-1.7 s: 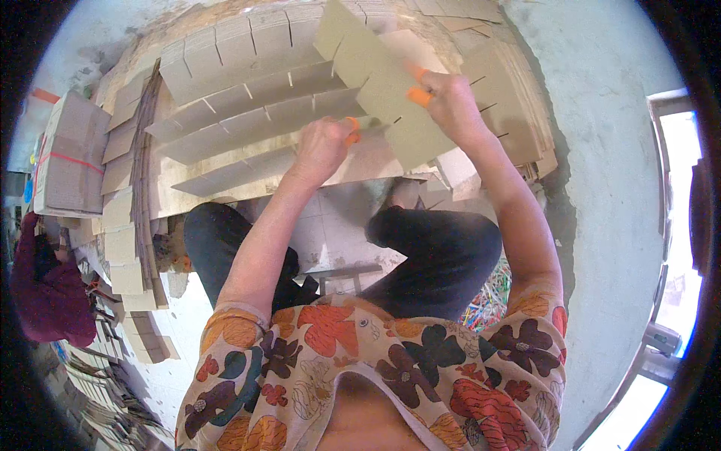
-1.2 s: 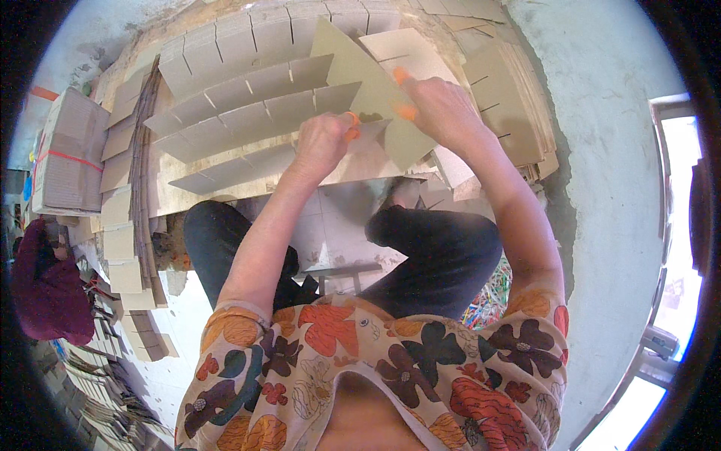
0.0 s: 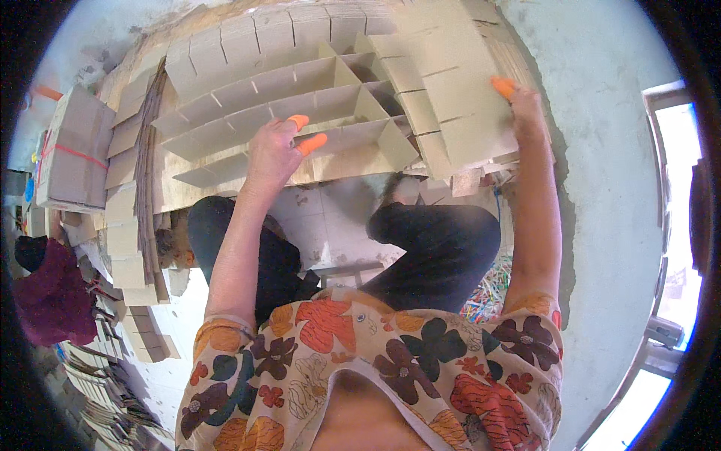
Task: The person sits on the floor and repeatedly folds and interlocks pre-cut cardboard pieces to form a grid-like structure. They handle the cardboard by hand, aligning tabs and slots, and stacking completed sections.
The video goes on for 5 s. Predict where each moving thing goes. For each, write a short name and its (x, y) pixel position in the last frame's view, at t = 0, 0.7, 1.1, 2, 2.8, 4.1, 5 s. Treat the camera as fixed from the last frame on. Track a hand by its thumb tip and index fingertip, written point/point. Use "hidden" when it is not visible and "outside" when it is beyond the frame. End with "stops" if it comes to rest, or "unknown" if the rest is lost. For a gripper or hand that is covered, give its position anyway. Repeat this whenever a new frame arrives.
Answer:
cardboard divider grid: (291, 113) (278, 122) (276, 124) (296, 115) (277, 120) (279, 122) (295, 111)
short slotted cardboard piece: (460, 81) (345, 83) (334, 91) (325, 105) stops
short slotted cardboard piece: hidden (409, 45) (409, 45) (436, 99) (379, 70) (284, 110) (288, 118)
short slotted cardboard piece: hidden hidden hidden hidden hidden (432, 95) (457, 95)
left hand: (319, 138)/(305, 122) (324, 141)/(317, 137) (324, 140)/(316, 136) (319, 143)/(306, 128) (281, 153)/(272, 140) (284, 144)/(281, 137) (286, 150)/(272, 134)
right hand: (494, 83)/(492, 77) (371, 76)/(368, 45) (355, 81)/(349, 58) (460, 106)/(473, 105) (426, 63)/(425, 45) (307, 135)/(312, 126) (479, 94)/(478, 96)

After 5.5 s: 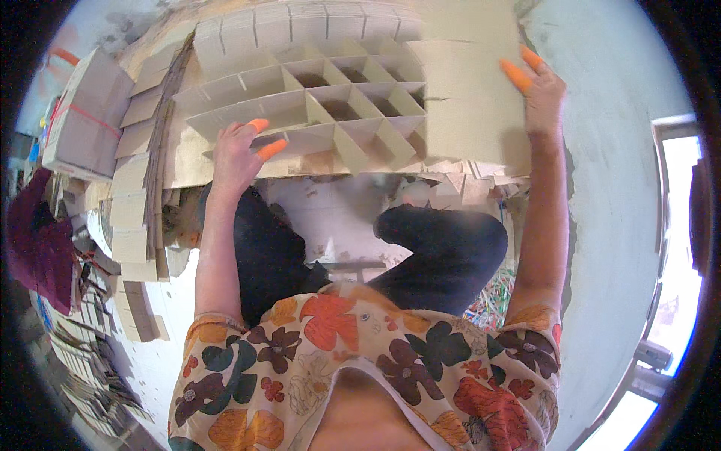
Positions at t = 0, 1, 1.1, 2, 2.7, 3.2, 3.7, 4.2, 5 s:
cardboard divider grid: (312, 107) (307, 110) (309, 109) (325, 103) (308, 109) (286, 125) (289, 121) (286, 122) (299, 110)
short slotted cardboard piece: (471, 73) (272, 103) (276, 105) (273, 116) (273, 116) hidden hidden hidden hidden
short slotted cardboard piece: hidden (453, 97) (453, 97) (481, 104) (459, 62) (228, 106) (218, 104) (210, 110) (226, 129)
left hand: (276, 142)/(266, 125) (276, 141)/(272, 133) (276, 140)/(272, 133) (268, 138)/(267, 131) (260, 148)/(246, 125) (237, 146)/(234, 139) (239, 145)/(238, 137) (239, 145)/(238, 138) (245, 140)/(234, 114)
right hand: (511, 63)/(513, 51) (268, 94)/(273, 88) (266, 95)/(272, 89) (503, 109)/(510, 110) (498, 65)/(501, 61) (253, 74)/(257, 52) (234, 75)/(232, 54) (231, 84)/(230, 76) (249, 114)/(255, 99)

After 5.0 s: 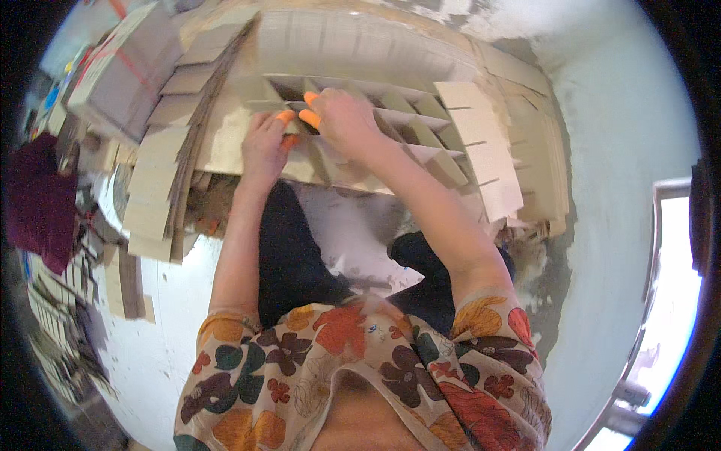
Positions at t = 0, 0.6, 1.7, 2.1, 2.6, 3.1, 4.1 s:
cardboard divider grid: (360, 126) (380, 114) (371, 86) (168, 66) (183, 101) (217, 73) (217, 73)
short slotted cardboard piece: (295, 126) (306, 105) hidden hidden hidden hidden hidden
small stack of slotted cardboard pieces: (482, 147) (476, 146) (530, 158) (530, 158) hidden hidden hidden
short slotted cardboard piece: hidden hidden (526, 160) (531, 160) (551, 162) (505, 111) (496, 104)
long slotted cardboard strip: hidden hidden hidden hidden (359, 61) (357, 57) (368, 101)
left hand: (295, 142)/(292, 114) (303, 126)/(317, 62) (274, 137)/(271, 122) (152, 132)/(142, 128) (194, 139)/(180, 135) (417, 71)/(417, 48) (437, 104)/(440, 103)
right hand: (311, 118)/(318, 104) (485, 154)/(496, 128) (535, 170)/(555, 164) (533, 189)/(549, 172) (570, 172)/(574, 177) (517, 123)/(534, 114) (507, 109)/(519, 104)

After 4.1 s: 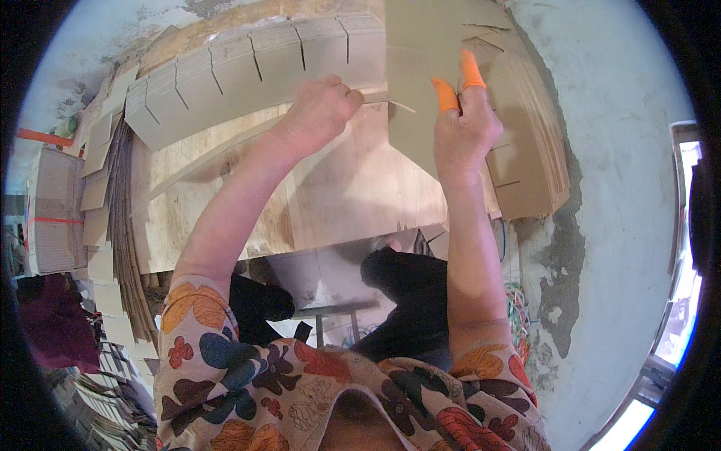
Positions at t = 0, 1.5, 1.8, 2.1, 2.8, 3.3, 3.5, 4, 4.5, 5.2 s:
short slotted cardboard piece: (426, 79) (391, 68) (383, 65) (383, 68) (382, 65) (380, 65) (380, 65) (383, 68) (394, 86) (419, 167)
long slotted cardboard strip: (270, 130) (327, 150) (324, 155) (322, 156) (325, 169) (320, 169) (322, 168) (318, 175) (321, 194) (334, 228)
long slotted cardboard strip: (248, 79) (247, 85) (242, 96) (255, 100) (297, 122) stops
long slotted cardboard strip: hidden hidden hidden (231, 74) (243, 72) (238, 85) (236, 83) (248, 88) (256, 81) (291, 136)
left hand: (342, 109)/(345, 105) (314, 49)/(318, 38) (322, 57)/(321, 53) (333, 66)/(335, 60) (315, 53)/(314, 24) (314, 51)/(314, 39) (313, 40)/(312, 36) (324, 37)/(324, 30) (344, 49)/(340, 42) (310, 129)/(299, 98)
right hand: (441, 84)/(460, 70) (409, 131)/(424, 76) (403, 133)/(413, 78) (407, 137)/(411, 82) (405, 152)/(407, 102) (403, 152)/(406, 103) (407, 152)/(408, 102) (410, 154)/(409, 107) (423, 168)/(415, 120) (465, 184)/(469, 157)

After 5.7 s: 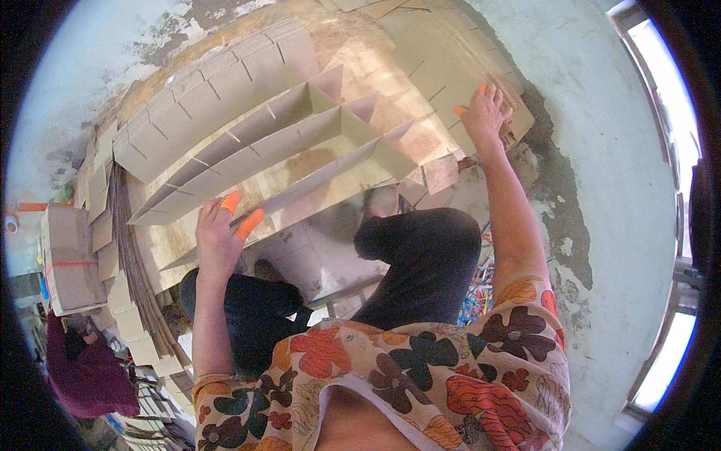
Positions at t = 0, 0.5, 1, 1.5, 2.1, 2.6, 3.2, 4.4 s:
short slotted cardboard piece: (351, 124) (357, 128) (354, 130) (344, 142) hidden hidden hidden hidden
long slotted cardboard strip: (295, 194) (296, 196) (275, 198) (266, 205) (264, 210) (262, 205) (262, 205) (263, 214)
long slotted cardboard strip: (265, 154) (260, 156) (245, 161) (235, 170) (235, 170) (239, 166) (244, 170) (237, 178)
long slotted cardboard strip: (242, 133) (237, 136) (227, 139) (219, 147) stops
small stack of slotted cardboard pieces: (456, 77) (441, 76) (392, 107) (342, 126) stops
short slotted cardboard piece: hidden hidden (409, 91) (406, 91) (308, 123) (302, 127) (298, 137) (278, 146)
left hand: (254, 217)/(236, 196) (263, 214)/(254, 202) (259, 203)/(254, 192) (274, 201)/(259, 184) (293, 186)/(284, 181) (249, 154)/(244, 146) (254, 161)/(248, 152) (303, 183)/(289, 171)
right hand: (462, 109)/(480, 90) (464, 95)/(468, 80) (449, 83)/(454, 81) (450, 81)/(451, 71) (351, 98)/(376, 95) (348, 110)/(356, 99) (321, 125)/(323, 117) (383, 118)/(388, 99)

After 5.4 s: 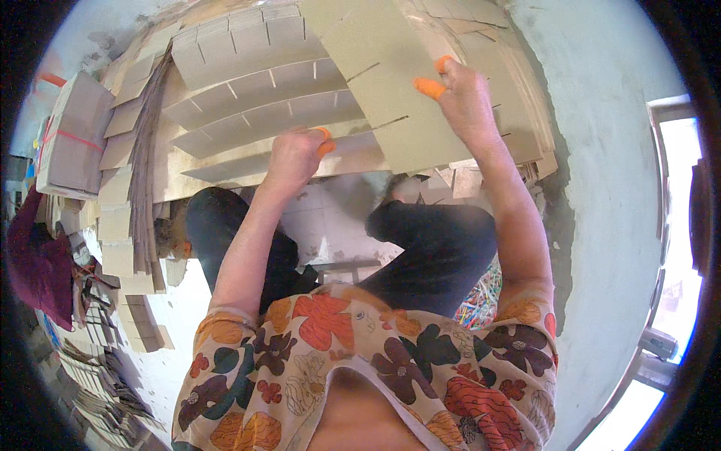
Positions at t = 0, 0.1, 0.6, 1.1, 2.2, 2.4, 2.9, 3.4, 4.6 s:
long slotted cardboard strip: (310, 156) (307, 156) (305, 153) (298, 153) (313, 152) (300, 154) (272, 159) stops
short slotted cardboard piece: (385, 79) (379, 84) (360, 90) (350, 107) (350, 107) (350, 107) hidden hidden hidden
short slotted cardboard piece: hidden hidden (443, 83) (443, 83) (491, 87) (463, 67) (298, 90) (179, 150) (206, 146)
short slotted cardboard piece: hidden hidden hidden hidden hidden hidden (288, 126) (345, 83) (305, 99)
left hand: (332, 147)/(326, 139) (333, 147)/(327, 140) (335, 143)/(330, 137) (340, 146)/(335, 121) (288, 152)/(270, 126) (285, 159)/(269, 134) (253, 124)/(267, 115) (165, 176)/(165, 167) (190, 164)/(191, 158)
right hand: (422, 85)/(436, 68) (404, 84)/(416, 65) (378, 90)/(382, 70) (388, 96)/(396, 77) (520, 107)/(521, 106) (491, 87)/(499, 86) (370, 96)/(356, 100) (380, 99)/(389, 65) (324, 114)/(331, 107)

